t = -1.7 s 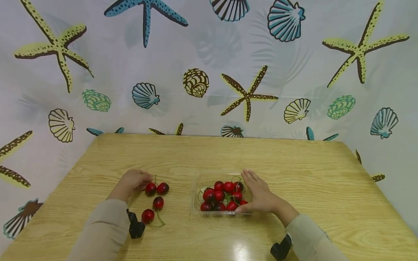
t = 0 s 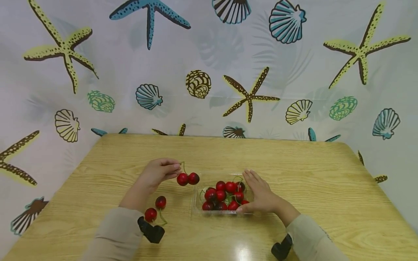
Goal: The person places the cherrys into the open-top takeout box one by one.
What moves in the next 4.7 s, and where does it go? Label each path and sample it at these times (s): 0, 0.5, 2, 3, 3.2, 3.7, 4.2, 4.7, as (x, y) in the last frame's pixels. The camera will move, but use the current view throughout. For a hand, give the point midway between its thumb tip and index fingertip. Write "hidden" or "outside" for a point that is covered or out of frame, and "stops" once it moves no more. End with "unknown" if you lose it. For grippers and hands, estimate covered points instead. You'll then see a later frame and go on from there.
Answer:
pair of red cherries joined by a stem: (188, 178) (200, 182) (204, 184) (209, 185) stops
left hand: (172, 161) (184, 164) (192, 166) (200, 165) (199, 163) (190, 164) (177, 167) (163, 171)

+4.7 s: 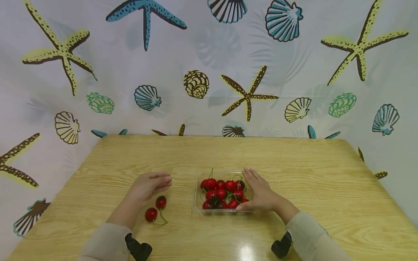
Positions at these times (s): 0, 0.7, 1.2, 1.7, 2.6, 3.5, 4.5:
pair of red cherries joined by a stem: (156, 209) (156, 209) (156, 209) (158, 206) (161, 200) (176, 188) (213, 182)
left hand: (162, 171) (147, 193) (151, 209) (148, 210) (147, 203) (161, 187) (194, 181)

